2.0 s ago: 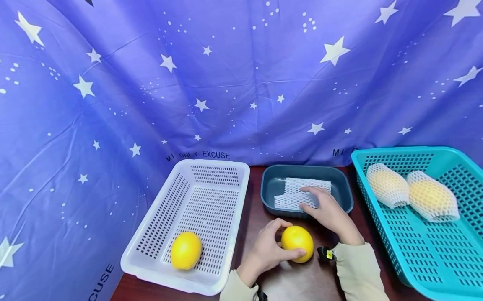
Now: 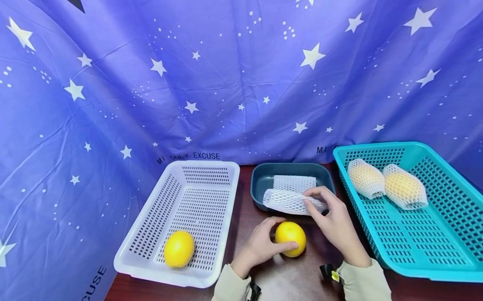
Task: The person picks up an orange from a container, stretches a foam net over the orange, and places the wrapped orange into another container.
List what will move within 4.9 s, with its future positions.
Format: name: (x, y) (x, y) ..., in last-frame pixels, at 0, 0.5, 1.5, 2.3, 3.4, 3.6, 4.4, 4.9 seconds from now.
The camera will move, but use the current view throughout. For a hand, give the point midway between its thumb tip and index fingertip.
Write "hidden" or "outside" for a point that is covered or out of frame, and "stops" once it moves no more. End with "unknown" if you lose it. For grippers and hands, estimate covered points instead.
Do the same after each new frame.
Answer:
white foam net: (293, 201) (294, 201) (293, 202) (286, 204) (279, 205) (278, 208) (292, 211) (290, 219)
left hand: (298, 232) (298, 234) (299, 236) (298, 223) (285, 211) stops
right hand: (312, 199) (313, 198) (311, 199) (305, 201) (303, 202) (298, 204) (297, 204) (293, 207)

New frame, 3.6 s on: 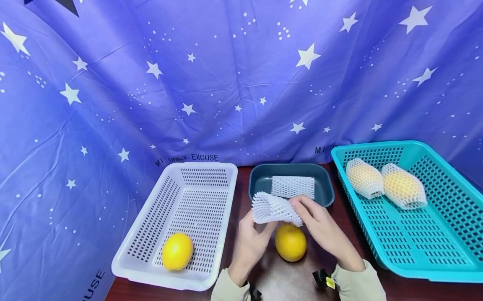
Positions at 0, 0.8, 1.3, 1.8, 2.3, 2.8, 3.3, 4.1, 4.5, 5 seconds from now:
white foam net: (277, 209) (290, 212) (289, 220) (294, 219) (292, 223) (294, 222) (290, 224) (288, 229) stops
left hand: (283, 212) (280, 210) (282, 211) (278, 212) (280, 217) (284, 221) (283, 224) (280, 234) (279, 228) (295, 232)
right hand: (297, 205) (295, 205) (291, 208) (293, 210) (302, 211) (306, 216) (306, 220) (305, 225) stops

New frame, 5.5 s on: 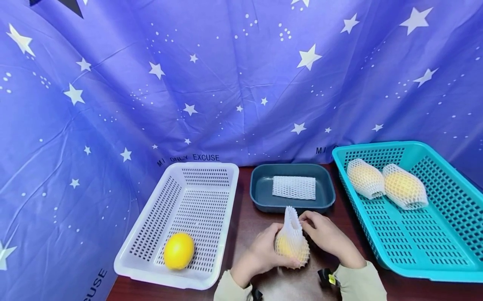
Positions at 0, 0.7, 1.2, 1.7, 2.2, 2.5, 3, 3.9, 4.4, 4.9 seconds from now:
orange: (291, 248) (290, 246) (290, 246) (290, 244) (290, 242) (289, 236) (291, 219) (291, 215) (293, 213) (305, 207)
white foam net: (291, 238) (288, 240) (290, 240) (290, 241) (290, 239) (289, 233) (290, 218) (290, 215) (293, 212) (305, 206)
left hand: (300, 247) (296, 250) (294, 252) (293, 253) (293, 252) (293, 244) (292, 226) (290, 211) (292, 209) (304, 205)
right hand: (306, 224) (299, 229) (302, 232) (305, 236) (305, 233) (304, 222) (303, 217) (303, 212) (303, 207) (313, 200)

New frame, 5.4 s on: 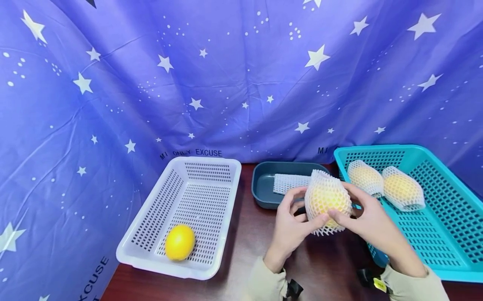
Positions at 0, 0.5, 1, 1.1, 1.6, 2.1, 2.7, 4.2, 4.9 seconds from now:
orange: (328, 203) (347, 206) (368, 206) (374, 207) (392, 208) (398, 206) (392, 207) (382, 217) (410, 223)
white foam net: (328, 202) (346, 204) (366, 204) (373, 205) (391, 206) (397, 204) (391, 207) (381, 217) (408, 222)
left hand: (326, 202) (342, 203) (357, 211) (361, 215) (372, 223) (375, 228) (377, 231) (377, 231) (367, 223)
right hand: (336, 195) (356, 196) (375, 199) (379, 199) (396, 199) (406, 197) (403, 198) (398, 209) (395, 201)

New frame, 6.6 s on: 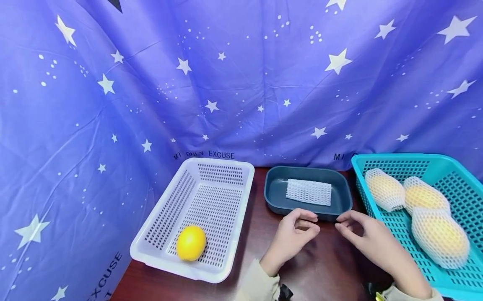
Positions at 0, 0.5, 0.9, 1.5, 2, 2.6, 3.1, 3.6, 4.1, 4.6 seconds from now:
left hand: (326, 224) (323, 224) (317, 224) (302, 226) (285, 222) (255, 217) (234, 218) (211, 219) (200, 228) (205, 236)
right hand: (343, 225) (332, 228) (322, 227) (312, 226) (295, 225) (278, 223) (262, 224) (253, 222) (246, 226) (241, 228)

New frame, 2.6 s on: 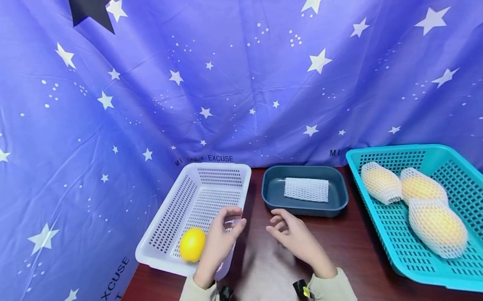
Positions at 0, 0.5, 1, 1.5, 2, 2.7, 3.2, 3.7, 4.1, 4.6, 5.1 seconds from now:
orange: (193, 245) (193, 245) (193, 245) (193, 245) (195, 245) (197, 247) (198, 245) (201, 239) (205, 234) (212, 230) (223, 228)
left hand: (250, 216) (231, 218) (210, 220) (200, 229) (206, 237) (209, 240) (210, 236) (212, 230) (217, 225) (224, 219) (232, 215)
right hand: (274, 221) (258, 222) (250, 222) (243, 225) (238, 228) (238, 229) (239, 229) (239, 229) (239, 229) (239, 228) (244, 230)

